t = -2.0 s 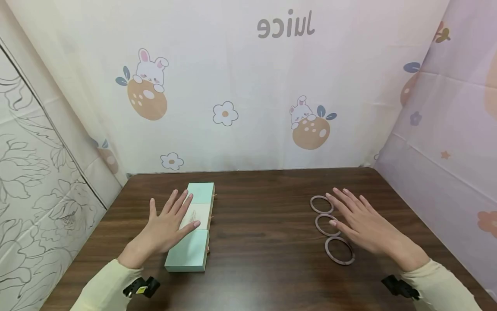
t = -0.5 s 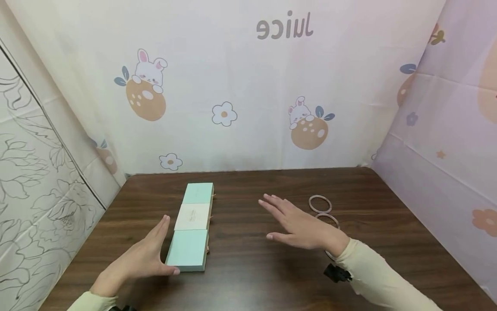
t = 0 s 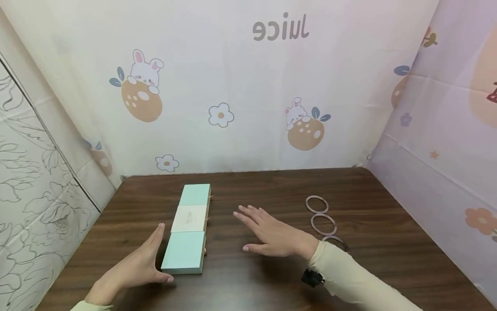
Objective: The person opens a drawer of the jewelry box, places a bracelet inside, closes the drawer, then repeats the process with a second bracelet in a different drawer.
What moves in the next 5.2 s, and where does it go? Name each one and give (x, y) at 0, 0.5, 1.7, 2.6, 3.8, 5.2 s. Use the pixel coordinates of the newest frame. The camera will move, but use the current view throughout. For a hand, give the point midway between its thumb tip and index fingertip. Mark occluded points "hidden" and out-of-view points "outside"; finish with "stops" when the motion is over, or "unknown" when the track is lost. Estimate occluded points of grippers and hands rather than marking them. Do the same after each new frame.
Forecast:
mint green drawer jewelry box: (183, 251) (183, 251) (182, 252) (183, 252) (209, 248) (246, 235)
left hand: (176, 250) (177, 249) (181, 254) (182, 256) (208, 251) (245, 235)
right hand: (245, 231) (221, 248) (197, 262) (199, 260) (224, 256) (260, 241)

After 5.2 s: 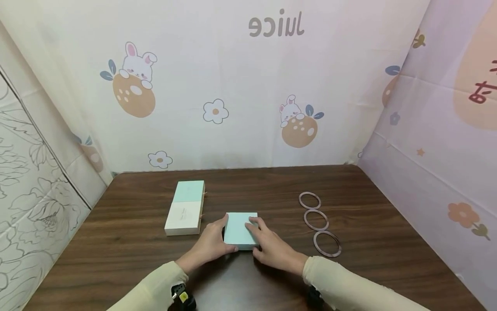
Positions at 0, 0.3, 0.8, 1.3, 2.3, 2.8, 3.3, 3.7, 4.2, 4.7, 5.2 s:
left hand: (240, 232) (239, 232) (240, 233) (245, 232) (250, 231) (250, 230) unknown
right hand: (256, 237) (255, 237) (257, 237) (272, 227) (263, 232) (264, 233) (267, 232) (269, 232) (273, 232) stops

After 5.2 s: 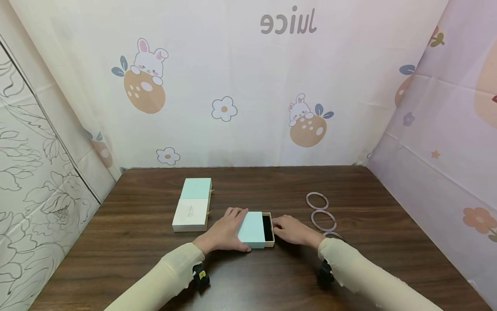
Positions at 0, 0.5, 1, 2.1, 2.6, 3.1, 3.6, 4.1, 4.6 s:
right hand: (283, 232) (283, 233) (285, 232) (290, 233) (291, 232) (293, 232) (295, 232) stops

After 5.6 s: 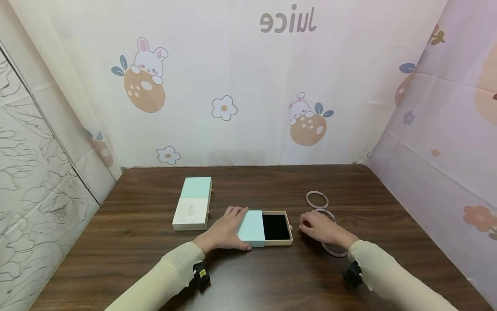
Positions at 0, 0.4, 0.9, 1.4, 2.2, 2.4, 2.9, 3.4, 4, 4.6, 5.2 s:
pale purple bangle bracelet: (334, 243) (334, 243) (334, 243) (334, 243) (335, 243) (334, 243) (331, 241) (325, 238) (314, 232) (304, 227) (293, 227)
right hand: (309, 229) (324, 228) (345, 235) (352, 243) (353, 241) (353, 240) (349, 239) (343, 236) (332, 229) (321, 223) (310, 223)

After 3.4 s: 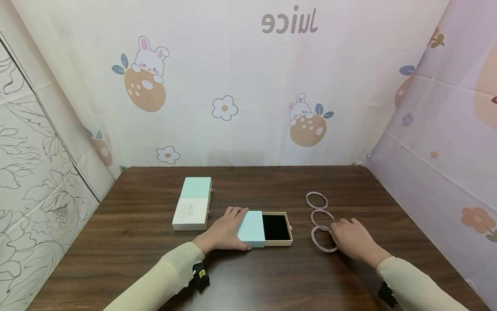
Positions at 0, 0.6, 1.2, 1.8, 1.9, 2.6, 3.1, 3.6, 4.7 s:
pale purple bangle bracelet: (325, 238) (314, 232) (305, 228) (294, 228) (292, 227) (284, 227) (279, 226) (275, 226) (273, 225)
right hand: (342, 237) (331, 230) (321, 224) (310, 223) (308, 223) (300, 222) (295, 221) (291, 222) (287, 222)

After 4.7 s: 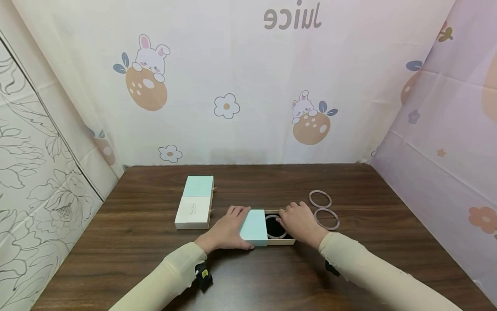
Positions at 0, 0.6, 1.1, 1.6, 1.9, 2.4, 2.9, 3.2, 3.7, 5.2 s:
right hand: (290, 221) (304, 213) (306, 225) (302, 229) (301, 229) (297, 229) (294, 229) (291, 229) (289, 229) (277, 228)

